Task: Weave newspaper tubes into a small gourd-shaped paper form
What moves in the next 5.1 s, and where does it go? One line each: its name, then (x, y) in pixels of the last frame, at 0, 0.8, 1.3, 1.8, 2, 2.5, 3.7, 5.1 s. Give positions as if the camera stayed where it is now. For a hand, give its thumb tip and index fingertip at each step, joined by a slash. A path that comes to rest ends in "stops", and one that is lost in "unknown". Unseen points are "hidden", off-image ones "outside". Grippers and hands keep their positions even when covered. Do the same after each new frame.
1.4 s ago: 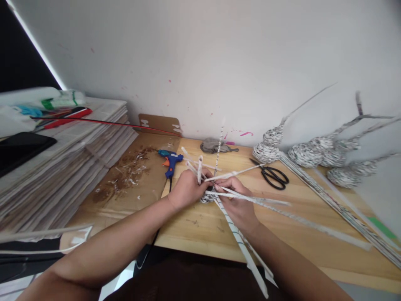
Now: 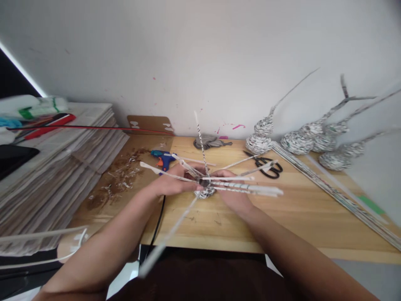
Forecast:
partly woven newspaper gourd with long spokes: (206, 188) (204, 189) (203, 191) (201, 192) (201, 192) (203, 194) (212, 183) (208, 187)
left hand: (205, 190)/(211, 179) (202, 181)/(206, 178) (203, 181)/(205, 181) (201, 183)/(204, 185) (201, 182)/(206, 188) (201, 178)/(201, 179) (208, 170)/(211, 174) (208, 174)/(211, 175)
right hand: (212, 179)/(210, 179) (210, 181)/(209, 182) (209, 182)/(210, 182) (209, 184)/(209, 183) (209, 185)/(208, 184) (205, 183)/(209, 184) (218, 171)/(219, 173) (218, 171)/(217, 172)

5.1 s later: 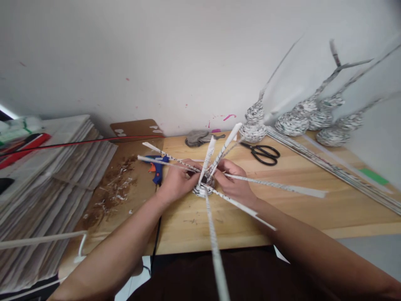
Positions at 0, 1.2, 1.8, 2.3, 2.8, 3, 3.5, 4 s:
partly woven newspaper gourd with long spokes: (203, 186) (200, 188) (199, 190) (199, 190) (204, 190) (204, 189) (204, 194) (204, 195)
left hand: (202, 173)/(205, 174) (202, 175)/(204, 172) (200, 176)/(202, 173) (199, 177)/(202, 174) (205, 177)/(203, 174) (203, 176)/(205, 176) (209, 187)/(210, 192) (207, 181)/(208, 180)
right hand: (211, 168)/(210, 169) (204, 171)/(210, 182) (203, 182)/(203, 173) (206, 180)/(205, 178) (211, 171)/(213, 173) (210, 167)/(212, 168) (208, 170)/(210, 172) (210, 175)/(208, 175)

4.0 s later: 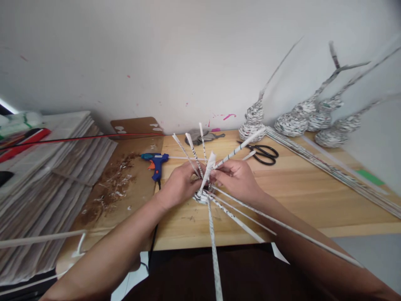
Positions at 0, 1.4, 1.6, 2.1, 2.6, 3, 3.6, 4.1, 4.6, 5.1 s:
partly woven newspaper gourd with long spokes: (203, 192) (199, 186) (198, 186) (200, 186) (203, 188) (203, 191) (203, 195) (204, 199) (205, 205) (203, 204)
left hand: (206, 179)/(207, 177) (198, 173)/(200, 176) (198, 171)/(202, 172) (198, 173)/(201, 174) (204, 173)/(207, 176) (203, 175)/(209, 180) (207, 178)/(211, 182) (212, 185)/(206, 181) (214, 193)/(207, 186) (211, 189)/(203, 187)
right hand: (209, 172)/(207, 173) (208, 179)/(206, 180) (208, 180)/(207, 181) (210, 178)/(206, 177) (209, 167)/(212, 169) (207, 171)/(208, 173) (208, 171)/(209, 175) (211, 173)/(204, 174) (205, 177)/(201, 176) (206, 171)/(203, 168)

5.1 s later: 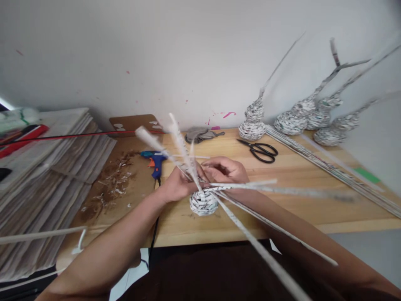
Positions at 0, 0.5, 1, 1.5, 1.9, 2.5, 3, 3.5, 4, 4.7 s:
partly woven newspaper gourd with long spokes: (204, 201) (199, 178) (200, 182) (198, 184) (203, 183) (204, 184) (206, 184) (206, 184) (207, 185) (204, 187)
left hand: (211, 187)/(204, 184) (197, 164)/(195, 168) (198, 169)/(198, 170) (203, 171)/(198, 170) (203, 170)/(200, 171) (197, 172)/(199, 173) (202, 174)/(202, 175) (201, 175)/(199, 175) (204, 177)/(204, 177) (204, 172)/(206, 171)
right hand: (206, 168)/(204, 165) (207, 170)/(205, 166) (205, 171)/(206, 171) (200, 181)/(193, 179) (211, 166)/(209, 159) (215, 171)/(212, 174) (211, 166)/(208, 170) (211, 166)/(214, 168) (212, 169)/(210, 169) (213, 176)/(210, 173)

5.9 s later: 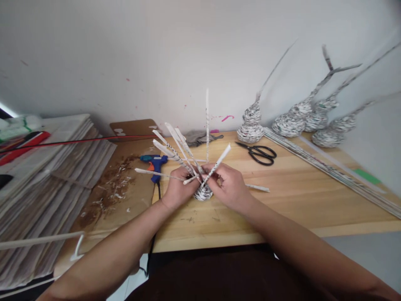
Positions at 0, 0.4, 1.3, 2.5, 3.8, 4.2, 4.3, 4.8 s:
partly woven newspaper gourd with long spokes: (203, 190) (203, 188) (204, 193) (199, 186) (204, 186) (203, 186) (202, 185) (195, 186)
left hand: (203, 176)/(203, 179) (202, 174)/(203, 174) (205, 177)/(208, 182) (198, 171)/(200, 173) (205, 178)/(203, 180) (202, 173)/(200, 177) (201, 172)/(199, 176) (199, 169)/(198, 169)
right hand: (208, 177)/(202, 171) (212, 170)/(213, 168) (207, 168)/(214, 168) (207, 169)/(209, 172) (205, 167)/(207, 172) (206, 171)/(208, 173) (205, 173)/(207, 175) (204, 177)/(201, 179)

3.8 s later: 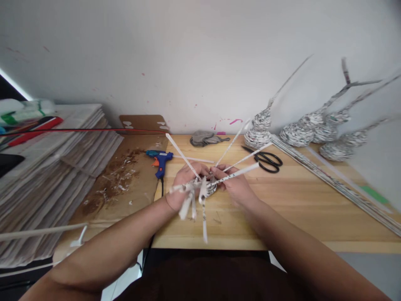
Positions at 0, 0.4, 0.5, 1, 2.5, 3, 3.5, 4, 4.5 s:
partly woven newspaper gourd with long spokes: (208, 186) (207, 187) (206, 186) (199, 186) (200, 192) (205, 188) (207, 189) (205, 192) (209, 191)
left hand: (210, 179)/(208, 180) (207, 174)/(205, 177) (207, 172)/(204, 176) (205, 169)/(204, 169) (201, 183)/(206, 179) (200, 176)/(205, 170) (204, 176)/(205, 170) (206, 180)/(206, 174) (206, 177)/(207, 176)
right hand: (211, 168)/(212, 173) (211, 172)/(214, 174) (211, 174)/(212, 176) (209, 178)/(206, 179) (206, 178)/(208, 177) (210, 170)/(216, 175) (209, 177)/(209, 181) (201, 180)/(204, 180) (214, 167)/(217, 170)

